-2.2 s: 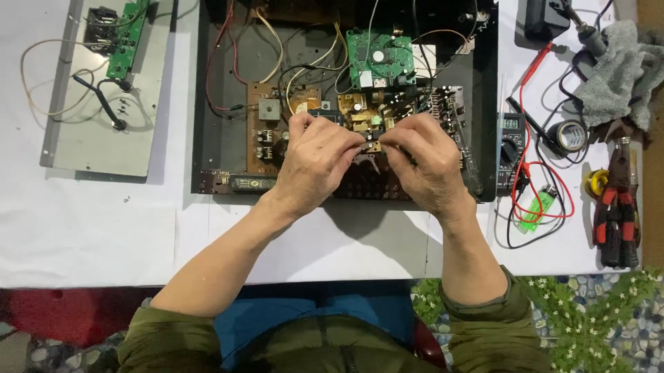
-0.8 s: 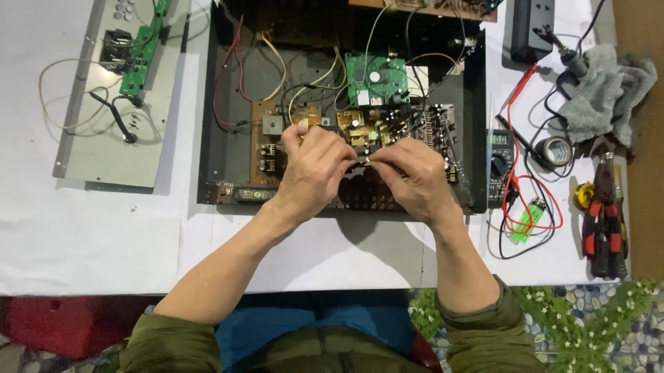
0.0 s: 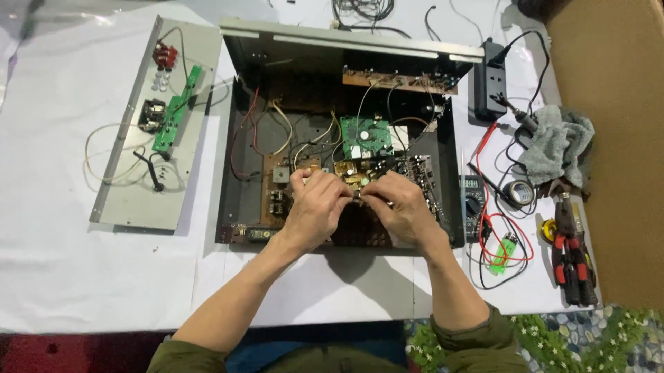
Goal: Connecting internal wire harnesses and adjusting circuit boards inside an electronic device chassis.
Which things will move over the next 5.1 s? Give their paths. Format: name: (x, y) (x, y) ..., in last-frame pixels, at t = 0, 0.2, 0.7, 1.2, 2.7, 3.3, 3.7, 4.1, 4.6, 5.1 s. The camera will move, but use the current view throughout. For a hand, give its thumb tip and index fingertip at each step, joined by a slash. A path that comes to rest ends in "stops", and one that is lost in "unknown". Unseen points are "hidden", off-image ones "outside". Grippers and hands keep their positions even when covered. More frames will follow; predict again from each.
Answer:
short thin black wire: (357, 197) (364, 178) (373, 139) (379, 142) (366, 149) (378, 147) (388, 146) (389, 142) (386, 140) (385, 136)
left hand: (352, 197)/(348, 196) (358, 177)/(355, 178) (351, 127)/(349, 124) (356, 142)/(354, 137) (345, 151)/(350, 142) (361, 158)/(358, 143) (370, 170)/(378, 141) (368, 169)/(379, 147) stops
right hand: (363, 196)/(360, 195) (373, 176)/(366, 173) (394, 132)/(389, 127) (407, 149)/(403, 146) (384, 155)/(378, 155) (398, 150)/(392, 149) (407, 148)/(403, 146) (405, 153)/(399, 151) (397, 159)/(393, 159) (397, 159)/(395, 160)

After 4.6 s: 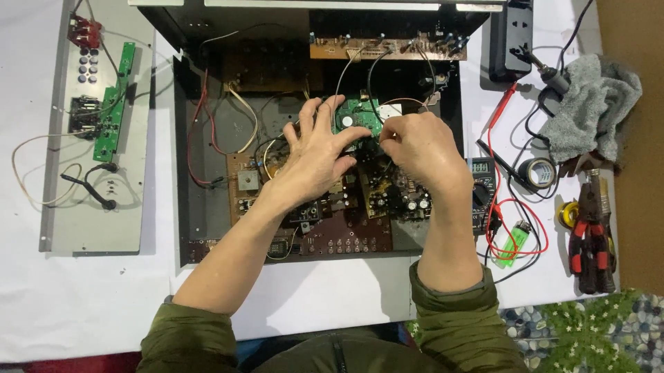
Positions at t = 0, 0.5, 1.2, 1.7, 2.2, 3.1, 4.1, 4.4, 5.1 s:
short thin black wire: (375, 122) (372, 118) (371, 115) (370, 115) (382, 118) (396, 132) (419, 142) stops
left hand: (352, 162)/(366, 136) (350, 163)/(364, 137) (351, 162)/(367, 133) (351, 161)/(371, 133) (350, 160)/(365, 137) (401, 154)/(397, 151) (406, 144)/(407, 141) (406, 147)/(411, 143) (400, 150)/(409, 146)
right hand: (388, 147)/(384, 146) (387, 147)/(386, 148) (398, 140)/(387, 140) (391, 144)/(382, 143) (408, 144)/(398, 143) (432, 145)/(431, 143) (431, 152)/(430, 151) stops

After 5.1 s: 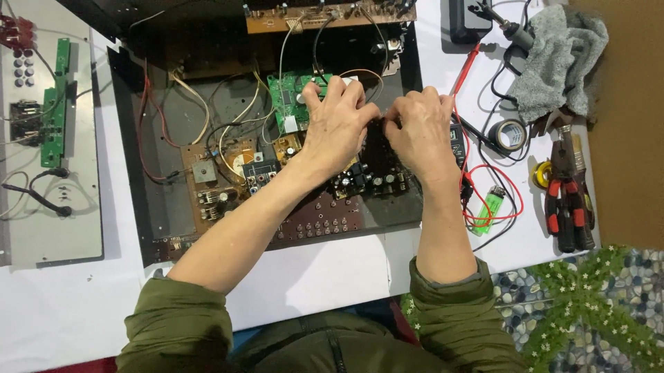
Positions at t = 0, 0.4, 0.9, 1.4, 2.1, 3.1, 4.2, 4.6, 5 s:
short thin black wire: (381, 116) (380, 115) (382, 115) (383, 115) (387, 113) (383, 113) (378, 97) (377, 103) (381, 110)
left hand: (362, 126)/(369, 121) (360, 124)/(368, 123) (361, 123)/(370, 118) (363, 124)/(370, 115) (366, 126)/(375, 112) (369, 120)/(368, 115) (374, 95)/(373, 99) (370, 99)/(366, 99) (369, 104)/(365, 100)
right hand: (390, 126)/(391, 124) (390, 126)/(391, 125) (392, 126)/(392, 124) (397, 124)/(396, 124) (397, 119)/(397, 120) (392, 116)/(394, 115) (385, 100)/(383, 101) (389, 108)/(385, 112) (397, 112)/(397, 116)

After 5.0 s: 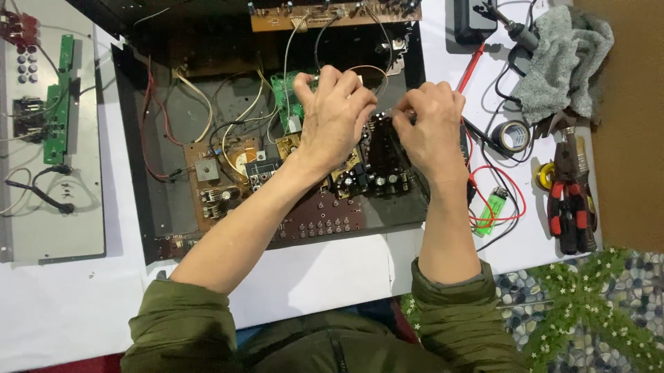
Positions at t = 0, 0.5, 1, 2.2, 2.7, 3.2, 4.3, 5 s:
left hand: (373, 104)/(369, 100) (372, 116)/(374, 115) (366, 117)/(374, 114) (378, 118)/(376, 108) (381, 122)/(383, 100) (386, 116)/(383, 113) (369, 107)/(374, 116) (375, 108)/(377, 99)

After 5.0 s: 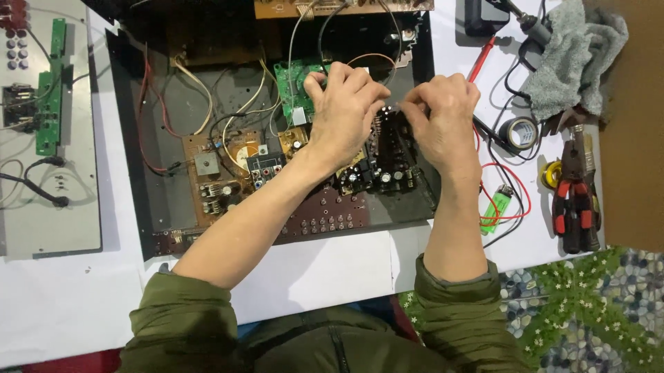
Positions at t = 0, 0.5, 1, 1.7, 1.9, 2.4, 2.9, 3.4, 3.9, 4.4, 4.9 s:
left hand: (381, 103)/(384, 93) (370, 109)/(377, 110) (374, 106)/(373, 112) (371, 106)/(369, 116) (372, 111)/(373, 113) (376, 114)/(376, 109) (377, 114)/(377, 108) (377, 115)/(375, 111) (375, 113)/(374, 111) (377, 113)/(377, 109) (372, 110)/(379, 108)
right hand: (405, 104)/(407, 111) (407, 113)/(407, 118) (404, 110)/(404, 121) (399, 112)/(398, 122) (396, 117)/(396, 116) (399, 111)/(398, 111) (402, 108)/(399, 107) (401, 112)/(400, 112) (404, 107)/(395, 112) stops

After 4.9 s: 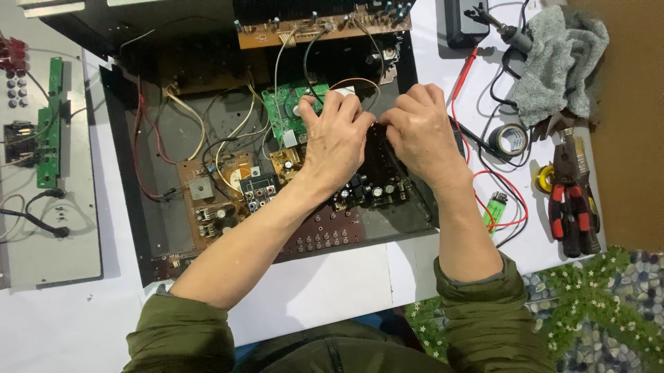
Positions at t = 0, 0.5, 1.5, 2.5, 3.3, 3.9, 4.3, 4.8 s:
short thin black wire: (377, 122) (378, 123) (377, 120) (379, 118) (380, 112) (382, 106) (383, 117) (382, 120)
left hand: (361, 126)/(367, 123) (359, 128)/(365, 125) (364, 131)/(364, 124) (373, 129)/(365, 128) (370, 123)/(369, 122) (369, 122)/(368, 125) (374, 124)/(372, 128) (374, 120)/(370, 127)
right hand: (388, 120)/(386, 124) (389, 119)/(388, 124) (384, 117)/(392, 116) (384, 114)/(392, 115) (386, 108)/(390, 113) (393, 110)/(390, 106) (398, 121)/(392, 122) (396, 126)/(389, 125)

